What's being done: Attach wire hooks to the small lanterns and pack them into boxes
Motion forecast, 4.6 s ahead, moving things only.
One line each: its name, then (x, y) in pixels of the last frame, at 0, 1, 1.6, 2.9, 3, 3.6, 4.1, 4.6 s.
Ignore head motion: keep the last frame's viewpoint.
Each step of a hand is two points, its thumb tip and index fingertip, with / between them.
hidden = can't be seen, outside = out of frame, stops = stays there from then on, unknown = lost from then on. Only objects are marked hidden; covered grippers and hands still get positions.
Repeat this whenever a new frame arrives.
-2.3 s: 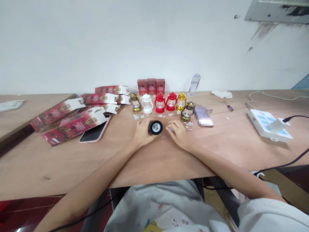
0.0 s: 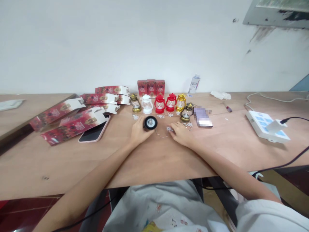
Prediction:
black mini lantern: (150, 124) (161, 132) (160, 130) (161, 132) (161, 132) (162, 137) (151, 123) (151, 122)
left hand: (152, 128)/(150, 119) (164, 137)/(162, 127) (163, 135)/(160, 126) (163, 137)/(161, 127) (163, 137)/(161, 127) (164, 140)/(162, 130) (153, 127)/(151, 116) (154, 128)/(147, 115)
right hand: (170, 131)/(167, 127) (166, 137)/(165, 137) (167, 136)/(163, 136) (165, 138)/(163, 140) (165, 139)/(162, 140) (162, 141)/(165, 128) (171, 130)/(171, 130) (172, 130)/(173, 130)

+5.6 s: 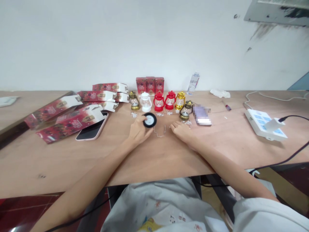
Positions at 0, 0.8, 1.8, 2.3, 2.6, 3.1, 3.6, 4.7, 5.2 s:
black mini lantern: (149, 121) (152, 123) (159, 129) (159, 129) (159, 128) (160, 130) (159, 130) (154, 122) (141, 117)
left hand: (151, 126)/(147, 119) (153, 129)/(150, 118) (159, 132)/(162, 122) (159, 133)/(162, 121) (159, 133)/(162, 121) (158, 133)/(163, 122) (159, 133)/(162, 122) (156, 127)/(152, 116) (139, 112)/(131, 109)
right hand: (174, 128)/(172, 130) (173, 126)/(171, 127) (168, 128)/(163, 127) (167, 129)/(162, 123) (168, 129)/(163, 130) (168, 129)/(164, 131) (168, 129)/(163, 127) (167, 128)/(168, 125) (163, 137)/(156, 135)

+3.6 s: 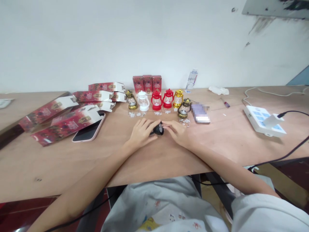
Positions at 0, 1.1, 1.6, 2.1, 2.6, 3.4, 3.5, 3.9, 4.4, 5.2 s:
black mini lantern: (157, 129) (152, 121) (138, 117) (146, 119) (149, 122) (145, 118) (145, 117) (145, 117) (146, 118) (148, 121)
thin wire hook: (159, 132) (159, 132) (155, 132) (160, 130) (163, 123) (163, 120) (163, 119) (163, 119) (163, 121) (164, 124)
left hand: (158, 132)/(160, 121) (153, 126)/(149, 115) (136, 111)/(128, 109) (139, 116)/(138, 116) (142, 118)/(142, 118) (140, 116)/(138, 115) (140, 116)/(138, 115) (140, 116)/(138, 114) (144, 117)/(140, 113) (147, 121)/(143, 116)
right hand: (166, 128)/(161, 126) (165, 127)/(166, 124) (161, 136)/(155, 134) (165, 127)/(162, 128) (166, 120)/(166, 120) (167, 119)/(168, 121) (167, 119)/(168, 121) (167, 118)/(169, 121) (165, 121)/(166, 124) (164, 125)/(166, 128)

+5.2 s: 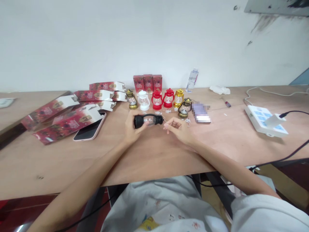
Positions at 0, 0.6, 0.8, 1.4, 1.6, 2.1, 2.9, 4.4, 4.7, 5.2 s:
black mini lantern: (148, 121) (147, 119) (149, 119) (151, 122) (155, 129) (164, 121) (165, 118) stops
red printed lantern box: (69, 126) (69, 126) (69, 126) (69, 126) (69, 126) (69, 126) (115, 100) (144, 114) (144, 117) (141, 121)
left hand: (148, 121)/(143, 116) (145, 118)/(140, 114) (146, 118)/(142, 114) (147, 114)/(152, 117) (153, 119)/(158, 123) (141, 114)/(138, 115) (129, 112)/(115, 99) (153, 128)/(151, 114) (150, 127)/(152, 122) (149, 138)/(150, 128)
right hand: (164, 124)/(166, 128) (164, 128)/(166, 131) (163, 130)/(166, 132) (164, 123)/(166, 124) (158, 135)/(160, 120) (160, 130)/(164, 118) (162, 143)/(156, 137) (165, 127)/(161, 126) (165, 127)/(161, 119) (165, 131)/(159, 123)

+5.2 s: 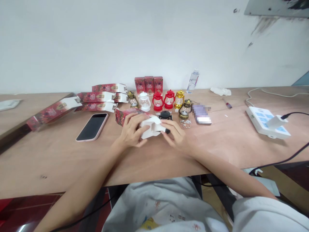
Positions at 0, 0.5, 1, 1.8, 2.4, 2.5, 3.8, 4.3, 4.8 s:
black mini lantern: (166, 119) (166, 119) (166, 119) (166, 119) (166, 119) (166, 119) (166, 119) (166, 121) (153, 103)
red printed lantern box: (141, 122) (146, 126) (144, 130) (144, 129) (144, 130) (144, 130) (146, 121) (146, 124) (143, 126)
left hand: (150, 139)/(151, 129) (152, 136)/(152, 125) (152, 140)/(150, 135) (156, 143)/(149, 141) (156, 145)/(148, 142) (156, 145)/(148, 142) (150, 125)/(134, 104) (147, 126)/(146, 106) (149, 129)/(140, 109)
right hand: (165, 132)/(159, 124) (166, 133)/(161, 126) (159, 141)/(158, 133) (158, 139)/(162, 134) (157, 140)/(159, 130) (157, 140)/(158, 130) (159, 142)/(156, 138) (166, 126)/(168, 110) (166, 95)/(159, 91)

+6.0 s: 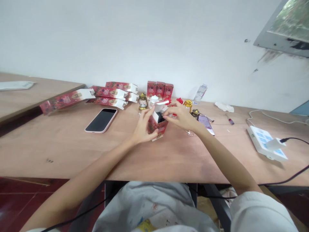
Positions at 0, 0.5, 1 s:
left hand: (158, 130)/(156, 107) (158, 132)/(158, 110) (161, 129)/(162, 114)
right hand: (164, 117)/(162, 118) (169, 114)/(168, 106) (163, 119)/(164, 105)

